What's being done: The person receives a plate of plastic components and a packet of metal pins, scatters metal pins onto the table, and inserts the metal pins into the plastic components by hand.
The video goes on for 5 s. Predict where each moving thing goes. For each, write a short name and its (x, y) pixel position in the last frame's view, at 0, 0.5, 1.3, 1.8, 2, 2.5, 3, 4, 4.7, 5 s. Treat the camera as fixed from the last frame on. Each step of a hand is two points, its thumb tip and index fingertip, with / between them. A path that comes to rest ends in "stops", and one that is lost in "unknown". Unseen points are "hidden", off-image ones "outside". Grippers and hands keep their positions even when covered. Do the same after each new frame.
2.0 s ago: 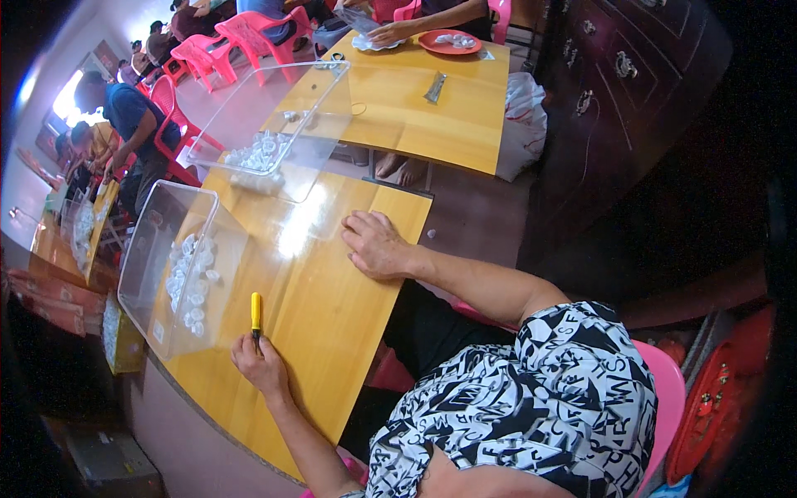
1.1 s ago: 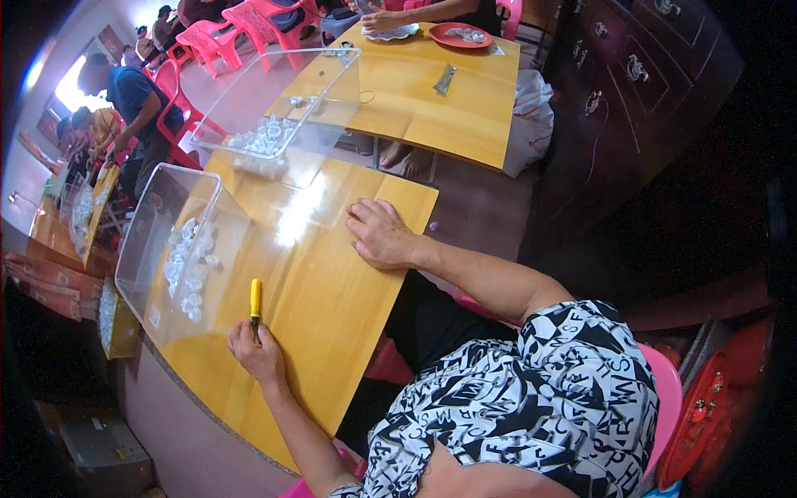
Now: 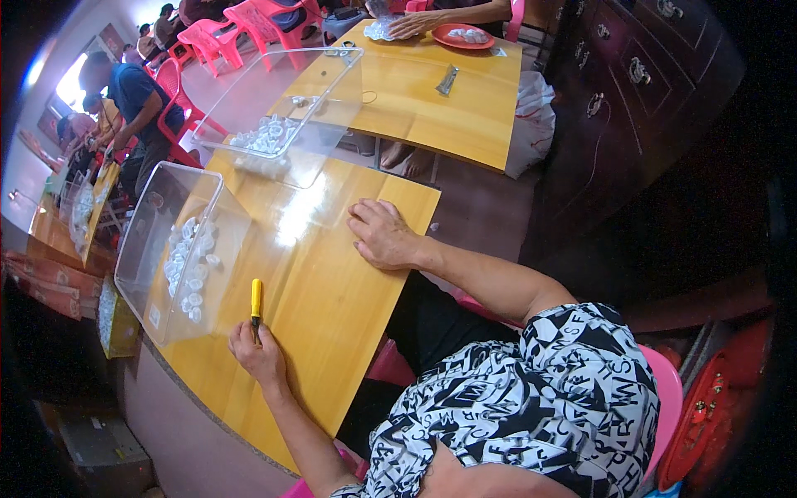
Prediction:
yellow-handled screwdriver: (257, 306) (257, 306) (256, 306) (256, 307) (256, 307) (246, 311) (228, 322) stops
left hand: (260, 330)/(251, 324) (260, 329)/(253, 325) (260, 329)/(251, 324) (259, 330)/(252, 326) (257, 332)/(253, 329) (245, 339)/(243, 339) (234, 346)/(229, 344) (237, 349)/(224, 345) (252, 337)/(237, 330) (253, 335)/(235, 330)
right hand: (360, 245)/(353, 223) (359, 245)/(353, 223) (360, 245)/(352, 222) (359, 245)/(353, 223) (359, 246)/(353, 224) (360, 246)/(352, 223) (360, 240)/(351, 218) (375, 216)/(363, 205) (390, 177)/(382, 170) (390, 186)/(382, 178)

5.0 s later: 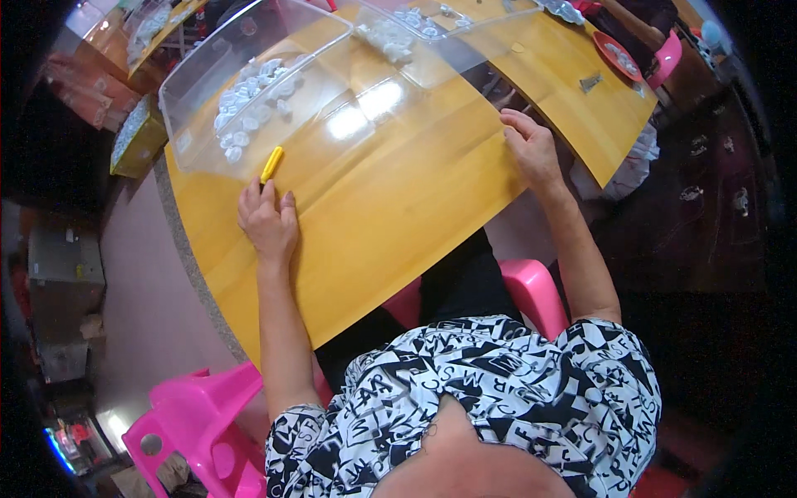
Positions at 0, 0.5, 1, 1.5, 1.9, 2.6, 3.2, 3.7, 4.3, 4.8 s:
clear plastic bin with white parts: (253, 85) (253, 85) (253, 85) (253, 85) (253, 85) (117, 255) (213, 293) hidden hidden hidden
silver packet of metal pins: outside outside outside outside outside outside outside (583, 92) (576, 83) (565, 54)
left hand: (287, 198)/(271, 184) (283, 199)/(266, 185) (278, 203)/(260, 191) (251, 197)/(232, 197) (192, 137)/(194, 153) (132, 329)/(136, 326) (227, 253)/(225, 246) (275, 195)/(276, 186) (282, 191)/(285, 185) (250, 324)/(253, 322)
right hand: (507, 131)/(502, 119) (513, 141)/(508, 130) (526, 123)/(523, 113) (519, 132)/(513, 121) (514, 138)/(509, 125) (530, 135)/(526, 123) (553, 147)/(550, 135) (599, 116)/(598, 125) (594, 97)/(596, 104) (576, 36)/(579, 40)

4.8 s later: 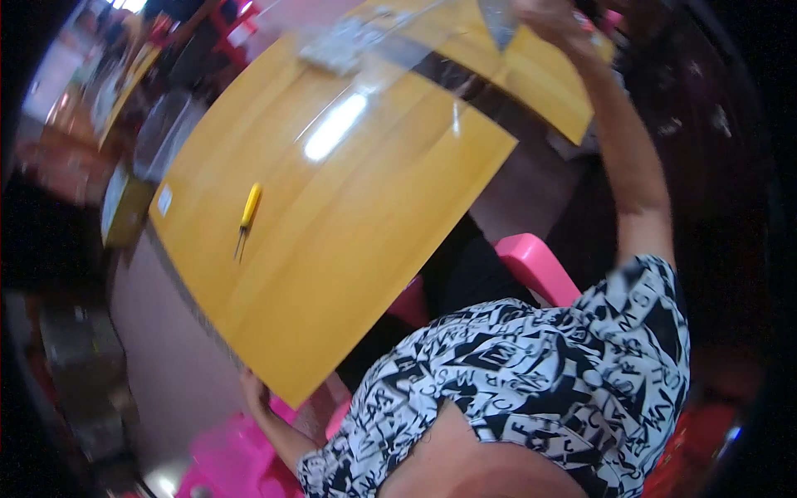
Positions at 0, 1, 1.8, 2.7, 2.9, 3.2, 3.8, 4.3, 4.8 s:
silver packet of metal pins: (498, 19) (301, 150) (277, 160) stops
left hand: (259, 353)/(262, 350) (262, 239)/(254, 231) (292, 234)/(278, 211) (401, 182)/(394, 160) (408, 203)/(400, 175) (413, 210)/(403, 184) (408, 213)/(400, 193) (384, 202)/(386, 185) (286, 192)/(258, 179)
right hand: outside/(510, 1) (314, 208)/(314, 202) (553, 58)/(549, 49) (478, 147)/(480, 123) (522, 122)/(527, 110) (516, 136)/(533, 114) (517, 134)/(528, 117) (523, 135)/(532, 107) (474, 130)/(468, 101)

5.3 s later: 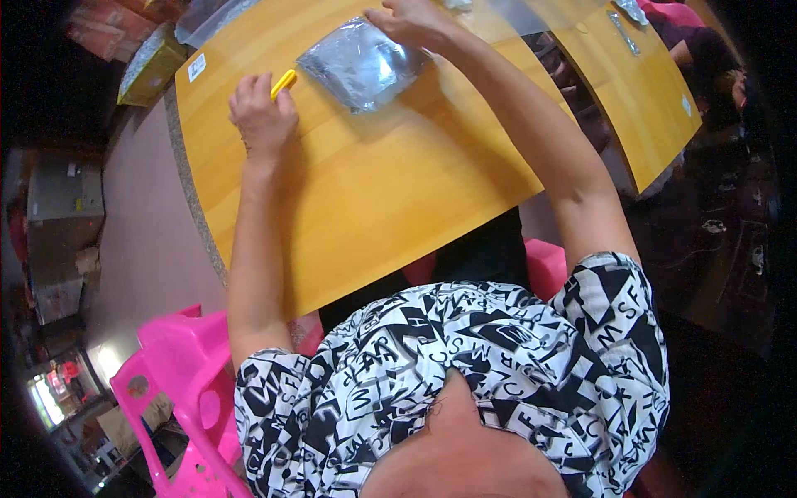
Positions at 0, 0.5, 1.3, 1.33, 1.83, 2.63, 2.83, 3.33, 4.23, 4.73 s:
yellow-handled screwdriver: (276, 90) (289, 73) stops
silver packet of metal pins: (362, 62) (359, 75) (356, 74) (358, 71) (370, 58) (373, 35) stops
left hand: (281, 91)/(270, 75) (315, 72)/(310, 62) (316, 72)/(305, 60) (314, 74)/(302, 62) (319, 69)/(305, 62) (286, 83)/(274, 70) (291, 69)/(278, 55) (288, 68)/(281, 58) (249, 119)/(247, 110) (243, 122)/(243, 113)
right hand: (370, 20)/(389, 21) (358, 22)/(365, 13) (356, 9)/(367, 3) (355, 10)/(369, 4) outside (412, 60)/(426, 51) (530, 96)/(539, 96) (594, 118)/(595, 124) (657, 113)/(657, 119) (653, 116)/(658, 119)

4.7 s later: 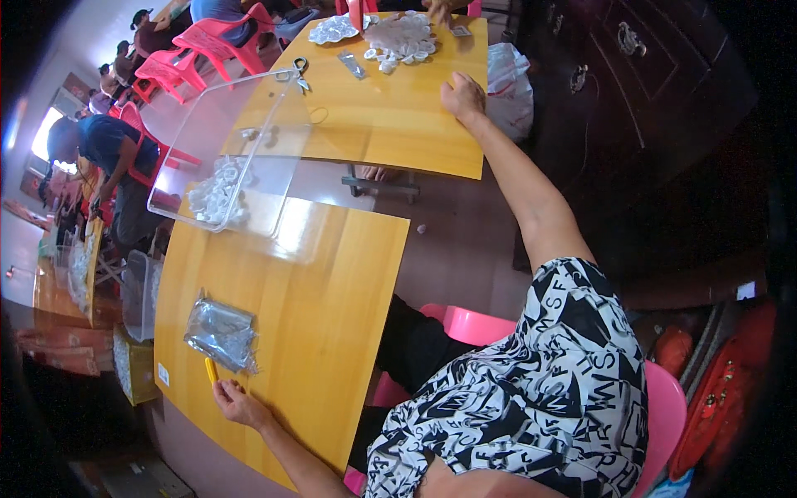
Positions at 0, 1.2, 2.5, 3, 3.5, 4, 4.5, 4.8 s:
left hand: (224, 385)/(219, 379) (190, 495)/(135, 456) unknown
right hand: (447, 85)/(454, 78) (390, 368)/(319, 319) (291, 467)/(214, 401) (345, 286)/(334, 277) (378, 211)/(370, 202) (430, 174)/(424, 171) (445, 169)/(439, 170) (468, 106)/(463, 114)

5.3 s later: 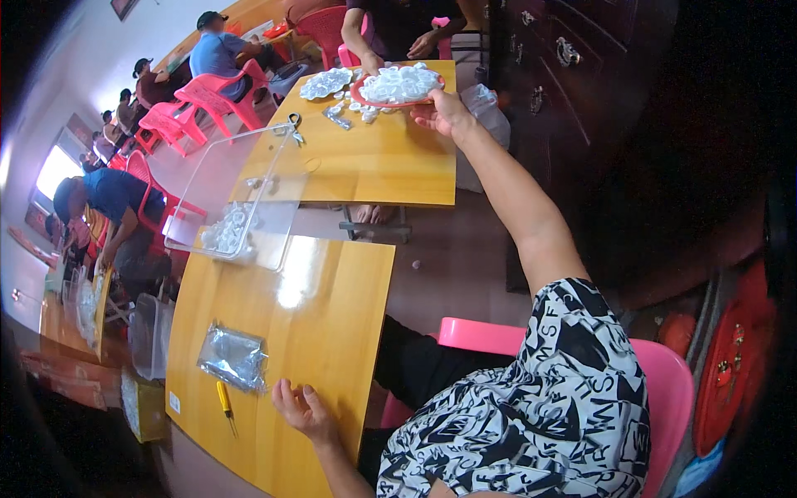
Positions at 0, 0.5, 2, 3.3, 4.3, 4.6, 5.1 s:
silver packet of metal pins: (233, 356) (233, 356) (233, 356) (233, 356) (226, 359) (234, 349) (248, 339)
red plate of white plastic components: (397, 87) (398, 102) (303, 351) (315, 337) (300, 451) (282, 449) (281, 443)
left hand: (304, 390)/(287, 381) (304, 390)/(288, 381) (302, 406)/(292, 399) (280, 410)/(276, 403) (293, 490)/(290, 486) (281, 490)/(279, 486) (279, 484)/(278, 480)
right hand: (427, 93)/(419, 97) (432, 106)/(430, 103) (365, 307)/(381, 306) (276, 397)/(269, 391) (247, 374)/(231, 367) (257, 367)/(241, 360) (271, 359)/(254, 355)

